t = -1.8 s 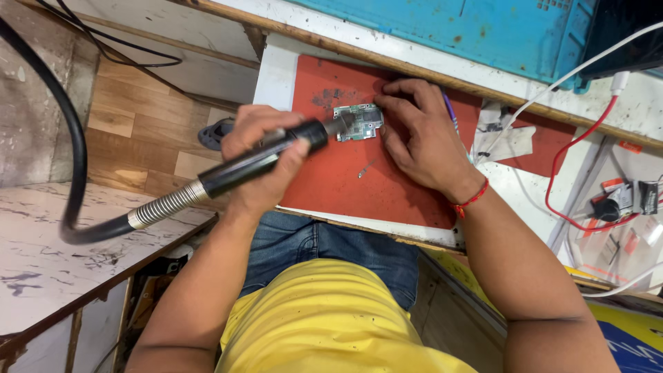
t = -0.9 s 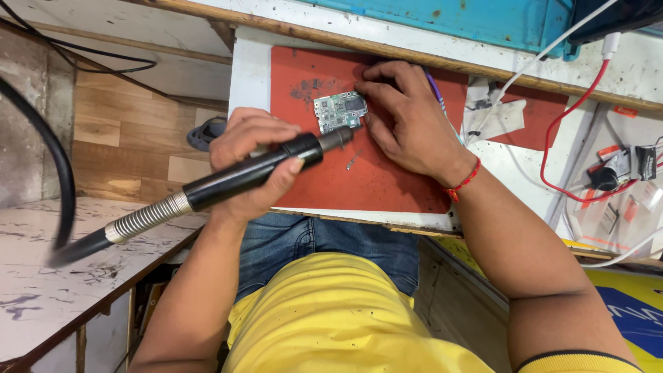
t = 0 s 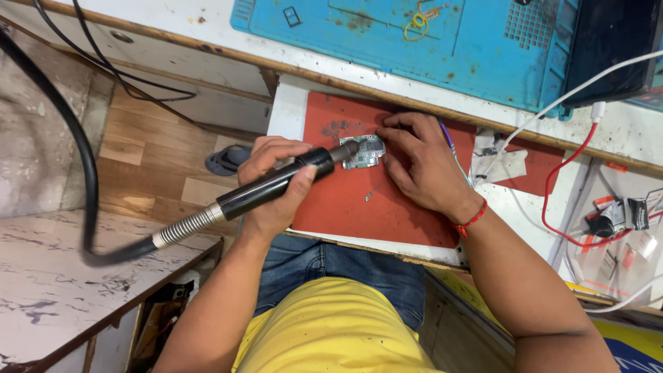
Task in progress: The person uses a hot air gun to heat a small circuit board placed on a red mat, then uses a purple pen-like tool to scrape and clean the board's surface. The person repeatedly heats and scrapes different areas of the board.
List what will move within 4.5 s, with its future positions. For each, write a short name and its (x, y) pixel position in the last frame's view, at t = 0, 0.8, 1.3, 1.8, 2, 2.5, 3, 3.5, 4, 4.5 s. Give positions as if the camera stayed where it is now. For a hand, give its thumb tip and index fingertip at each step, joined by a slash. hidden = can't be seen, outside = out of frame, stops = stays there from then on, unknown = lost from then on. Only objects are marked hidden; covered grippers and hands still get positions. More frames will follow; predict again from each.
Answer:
black hot air gun: (267, 186) (266, 188) (262, 188) (267, 192) (263, 188) (269, 192) (270, 206) (280, 212) (263, 205) (270, 205)
left hand: (313, 166)/(304, 152) (306, 165)/(301, 151) (306, 165)/(300, 152) (318, 170)/(309, 152) (308, 165)/(299, 149) (317, 178)/(309, 161) (322, 191)/(314, 171) (330, 199)/(319, 176) (305, 180)/(289, 162) (318, 189)/(306, 173)

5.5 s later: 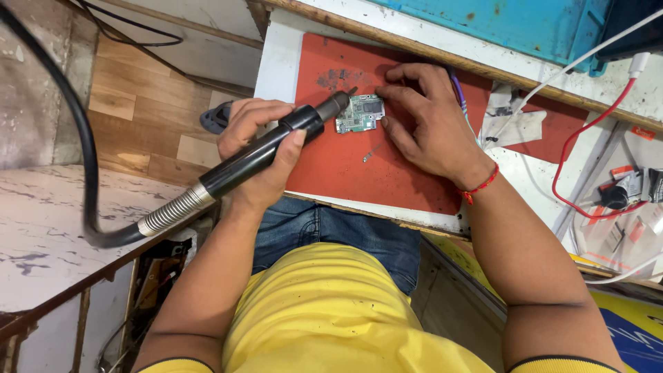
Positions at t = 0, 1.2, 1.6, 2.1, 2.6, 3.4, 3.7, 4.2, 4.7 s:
black hot air gun: (255, 157) (242, 160) (261, 170) (262, 166) (257, 169) (251, 156) (261, 163) (265, 168) (262, 164)
left hand: (309, 127)/(293, 107) (288, 129)/(275, 114) (315, 152)/(302, 132) (314, 150)/(302, 126) (314, 156)/(303, 136) (303, 136)/(290, 116) (315, 150)/(305, 127) (320, 157)/(309, 132) (318, 151)/(304, 128)
right hand: (386, 120)/(380, 90) (379, 126)/(384, 85) (383, 136)/(380, 99) (391, 121)/(382, 91) (386, 119)/(379, 91) (387, 125)/(376, 97) (386, 126)/(380, 93) (387, 127)/(379, 96) (386, 121)/(381, 92)

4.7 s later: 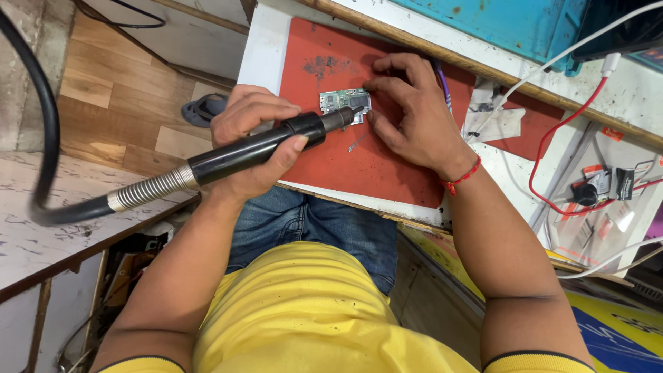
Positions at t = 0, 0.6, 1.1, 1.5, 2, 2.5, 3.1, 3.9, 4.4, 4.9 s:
black hot air gun: (249, 151) (244, 146) (247, 144) (259, 160) (253, 158) (257, 162) (248, 148) (239, 147) (234, 150) (241, 148)
left hand: (307, 140)/(293, 116) (295, 123)/(281, 105) (300, 127)/(286, 104) (316, 149)/(306, 124) (313, 144)/(303, 119) (314, 148)/(304, 124) (301, 126)/(286, 108) (295, 132)/(283, 113) (285, 133)/(273, 112) (297, 138)/(288, 116)

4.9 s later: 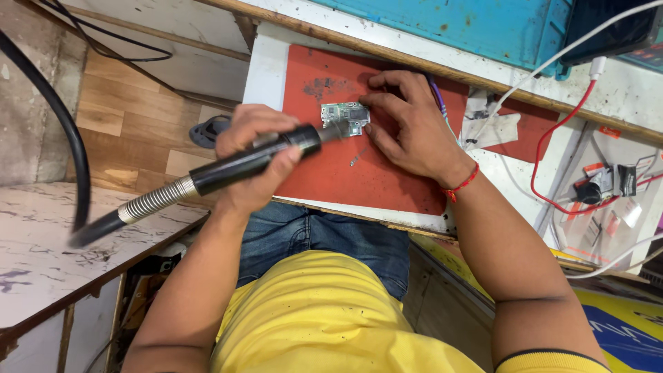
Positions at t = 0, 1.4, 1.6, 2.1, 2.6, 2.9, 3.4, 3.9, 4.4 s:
left hand: (301, 150)/(291, 130) (298, 146)/(288, 129) (291, 139)/(277, 123) (293, 145)/(283, 128) (298, 143)/(284, 127) (299, 139)/(285, 123) (297, 133)/(285, 116) (295, 139)/(281, 122) (304, 145)/(289, 126)

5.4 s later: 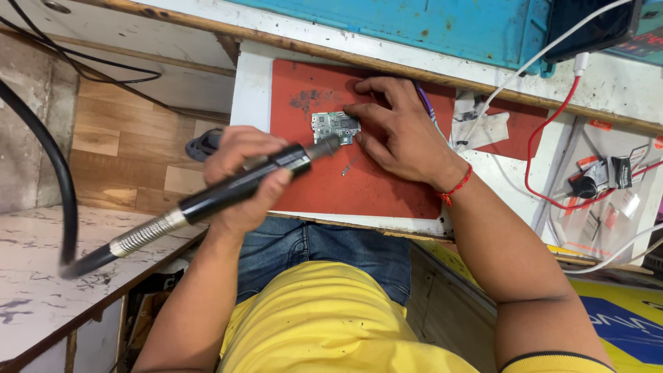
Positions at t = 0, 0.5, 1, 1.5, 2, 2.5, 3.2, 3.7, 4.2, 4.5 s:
black hot air gun: (238, 188) (245, 190) (244, 186) (236, 188) (225, 189) (220, 181) (226, 179) (234, 184) (229, 186) (238, 191)
left hand: (294, 170)/(284, 151) (297, 177)/(284, 156) (296, 174)/(283, 154) (291, 174)/(279, 153) (270, 161)/(259, 143) (260, 148)/(246, 133) (275, 154)/(261, 137) (287, 167)/(272, 146) (283, 166)/(267, 147) (292, 175)/(279, 156)
right hand: (365, 137)/(350, 109) (362, 132)/(352, 104) (362, 133)/(351, 104) (363, 133)/(351, 105) (354, 130)/(345, 102) stops

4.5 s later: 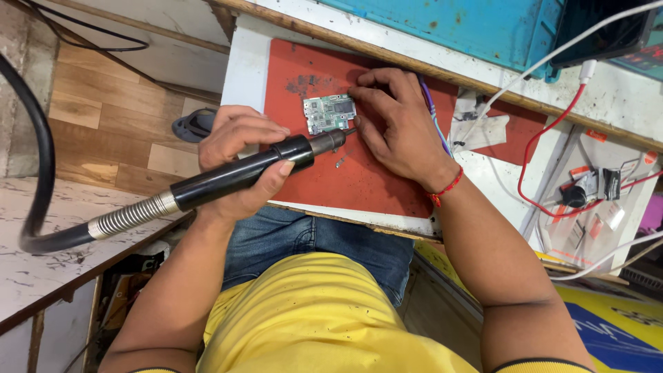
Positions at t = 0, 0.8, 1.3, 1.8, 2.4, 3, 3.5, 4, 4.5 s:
black hot air gun: (236, 175) (228, 168) (226, 164) (231, 162) (242, 174) (230, 169) (231, 168) (234, 172) (238, 178)
small green circuit board: (329, 113) (329, 113) (329, 113) (329, 113) (329, 113) (329, 113) (329, 113) (329, 113) (351, 115)
left hand: (294, 162)/(282, 141) (283, 149)/(268, 129) (278, 142)/(265, 126) (283, 139)/(265, 119) (302, 161)/(287, 138) (286, 142)/(271, 124) (286, 151)/(274, 133) (291, 161)/(278, 141) (292, 171)/(283, 145)
right hand: (362, 121)/(353, 91) (358, 127)/(350, 97) (363, 125)/(352, 95) (365, 127)/(355, 98) (367, 129)/(358, 98) (369, 126)/(362, 97) (370, 127)/(360, 99) (362, 139)/(360, 91) (366, 137)/(361, 95)

